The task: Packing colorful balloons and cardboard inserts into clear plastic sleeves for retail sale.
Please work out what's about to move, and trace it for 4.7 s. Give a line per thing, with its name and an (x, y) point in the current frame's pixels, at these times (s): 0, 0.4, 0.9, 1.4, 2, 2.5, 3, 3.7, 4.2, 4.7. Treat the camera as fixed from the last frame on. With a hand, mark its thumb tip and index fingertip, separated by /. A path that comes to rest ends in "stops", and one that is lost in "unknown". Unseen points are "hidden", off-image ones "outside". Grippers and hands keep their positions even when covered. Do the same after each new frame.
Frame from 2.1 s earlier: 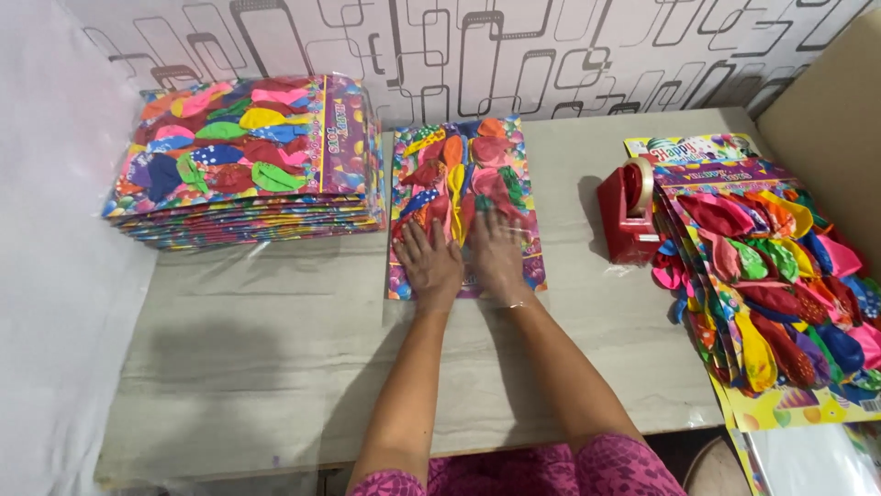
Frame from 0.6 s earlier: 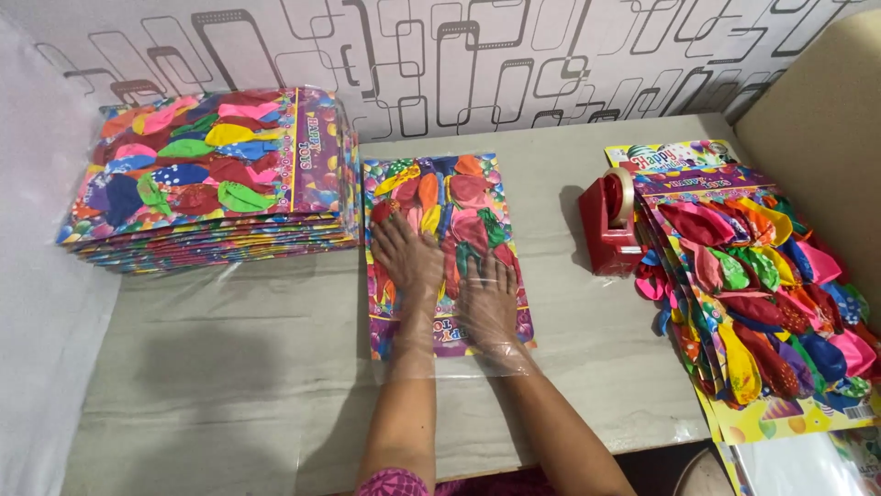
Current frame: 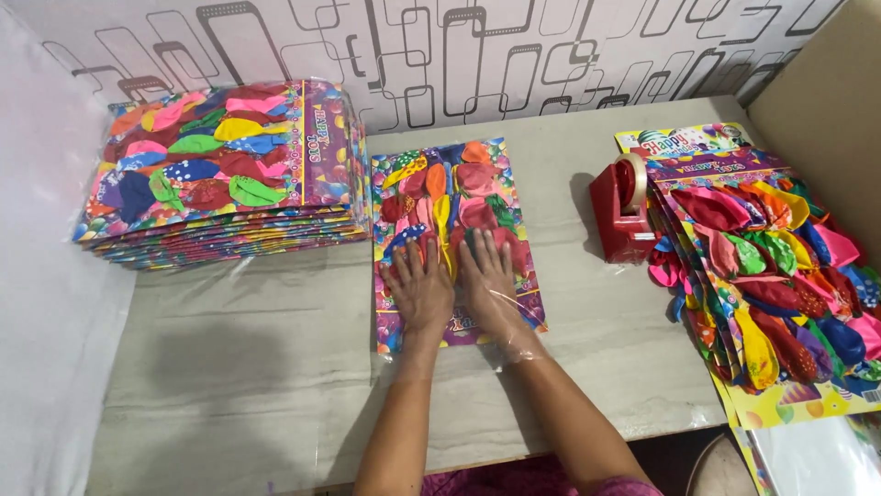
balloon card in clear plastic sleeve: (453, 240) (453, 241) (452, 241) (454, 234) (453, 242) (456, 229) (455, 213) (453, 211) (452, 217) (448, 222)
left hand: (443, 268)/(431, 242) (441, 269)/(432, 242) (440, 269)/(433, 242) (448, 266)/(433, 235) (467, 340)/(455, 307) (465, 334)/(453, 302) (460, 318)/(458, 292) (461, 344)/(461, 324) (452, 357)/(453, 333) (441, 301)/(449, 280)
right hand: (462, 270)/(460, 244) (456, 223)/(470, 205) (455, 226)/(459, 208) (477, 302)/(465, 263) (479, 335)/(481, 306) (485, 330)/(488, 301) (484, 306)/(488, 278) (465, 312)/(461, 289) (471, 333)/(460, 309) (491, 293)/(481, 272)

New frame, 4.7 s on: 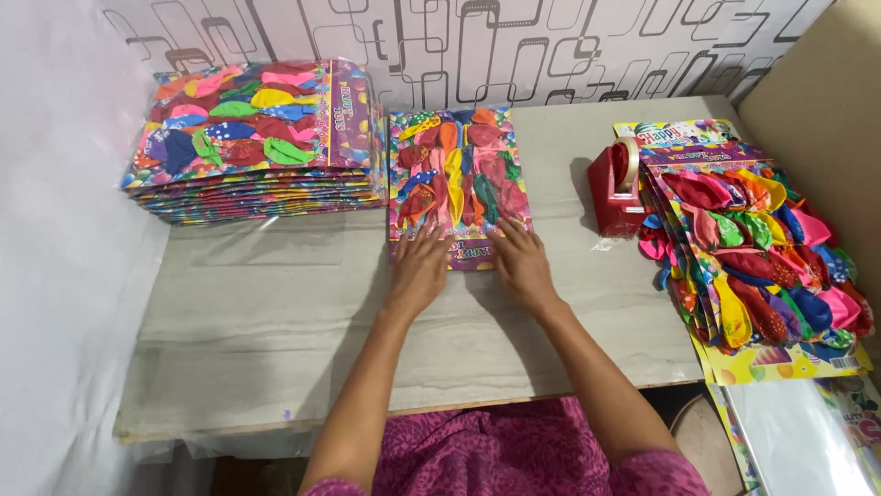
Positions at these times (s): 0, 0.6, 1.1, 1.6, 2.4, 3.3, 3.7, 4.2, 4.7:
balloon card in clear plastic sleeve: (458, 185) (457, 185) (463, 217) stops
left hand: (449, 257)/(456, 239) (449, 281)/(441, 251) (447, 254)/(446, 230) (466, 227)/(460, 205) (429, 160)/(430, 160) (455, 164)/(454, 146) (454, 164)/(453, 147) (450, 156)/(442, 141) (442, 176)/(438, 151)
right hand: (494, 252)/(485, 232) (495, 263)/(504, 239) (513, 245)/(514, 224) (473, 220)/(477, 200) (489, 162)/(488, 157) (462, 162)/(464, 148) (462, 161)/(464, 146) (469, 153)/(476, 141) (496, 166)/(497, 148)

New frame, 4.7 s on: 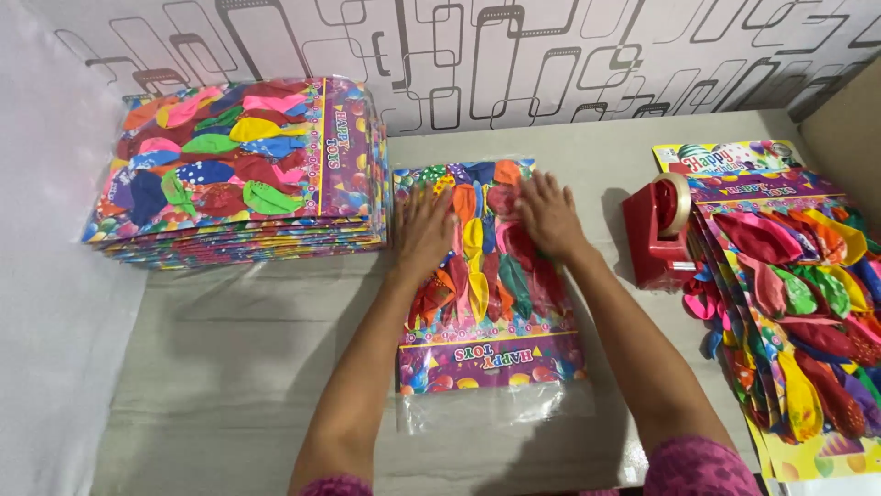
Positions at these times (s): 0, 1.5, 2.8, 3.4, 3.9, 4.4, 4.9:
balloon card in clear plastic sleeve: (480, 267) (478, 271) (477, 232) stops
left hand: (454, 217)/(449, 187) (468, 342)/(468, 307) (437, 314)/(432, 278) (421, 372)/(417, 341) (422, 358)/(420, 331) (404, 351)/(409, 347) (410, 349)/(411, 349)
right hand: (517, 204)/(519, 181) (496, 333)/(502, 293) (530, 300)/(543, 262) (563, 362)/(561, 322) (548, 352)/(555, 309) (563, 350)/(564, 312) (565, 343)/(563, 318)

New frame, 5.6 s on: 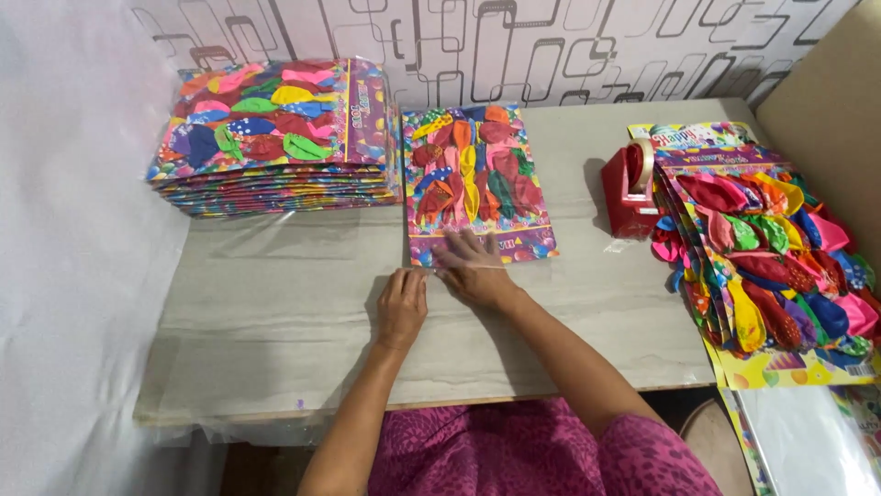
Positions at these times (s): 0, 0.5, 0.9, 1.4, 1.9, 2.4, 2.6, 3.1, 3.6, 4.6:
left hand: (422, 277)/(425, 278) (414, 274)/(419, 274) (413, 274)/(415, 263) (417, 288)/(424, 275) (414, 274)/(425, 270) (412, 265)/(415, 263) (415, 259)/(414, 258) (415, 249)/(413, 253) (416, 250)/(413, 249) (502, 277)/(499, 252)
right hand: (436, 273)/(432, 250) (432, 257)/(430, 239) (461, 299)/(457, 271) (548, 296)/(544, 285) (580, 284)/(561, 259) (547, 283)/(536, 267) (550, 264)/(547, 261) (551, 248)/(553, 251) (547, 245)/(553, 249) (523, 262)/(525, 248)

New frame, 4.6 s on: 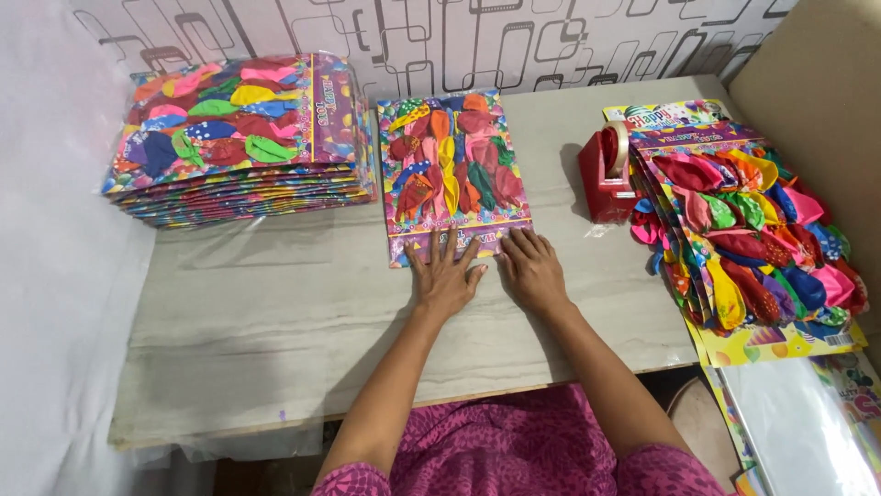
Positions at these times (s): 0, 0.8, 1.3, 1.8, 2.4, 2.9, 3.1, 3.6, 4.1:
right hand: (500, 252)/(502, 238) (496, 253)/(503, 231) (495, 253)/(503, 229) (630, 187)/(626, 183) (632, 185)/(637, 186) (634, 190)/(640, 195) (635, 193)/(639, 199) (632, 199)/(634, 201) (635, 200)/(634, 205)

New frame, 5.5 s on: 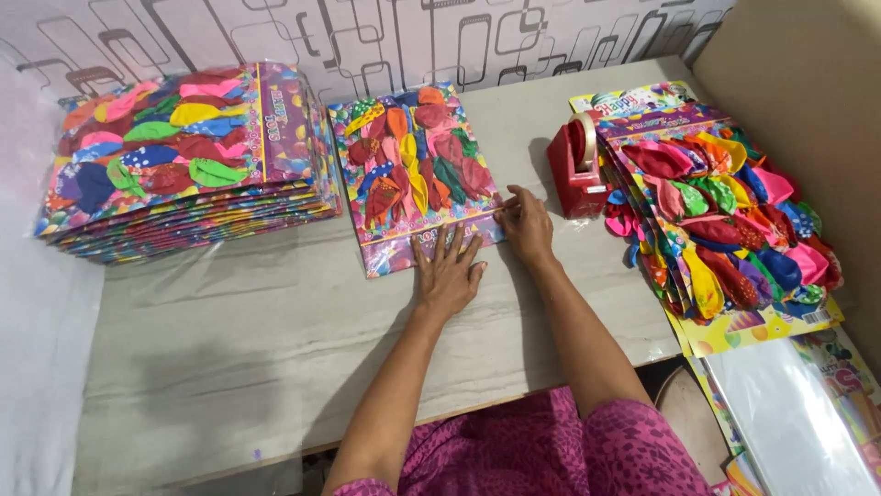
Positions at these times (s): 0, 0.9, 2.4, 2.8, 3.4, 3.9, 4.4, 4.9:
balloon card in clear plastic sleeve: (414, 176) (415, 175) (415, 176) (414, 175) (430, 172) (437, 171) stops
left hand: (483, 264)/(479, 238) (484, 264)/(480, 236) (480, 270)/(478, 240) (420, 271)/(409, 243) (458, 273)/(439, 244) (438, 269)/(416, 243) (427, 273)/(424, 256) (427, 271)/(423, 254)
right hand: (495, 216)/(508, 189) (490, 204)/(491, 209) (493, 230)/(490, 210) (501, 222)/(500, 202) (471, 253)/(464, 233) (465, 258)/(459, 238) (465, 258)/(459, 237) (590, 178)/(591, 166)

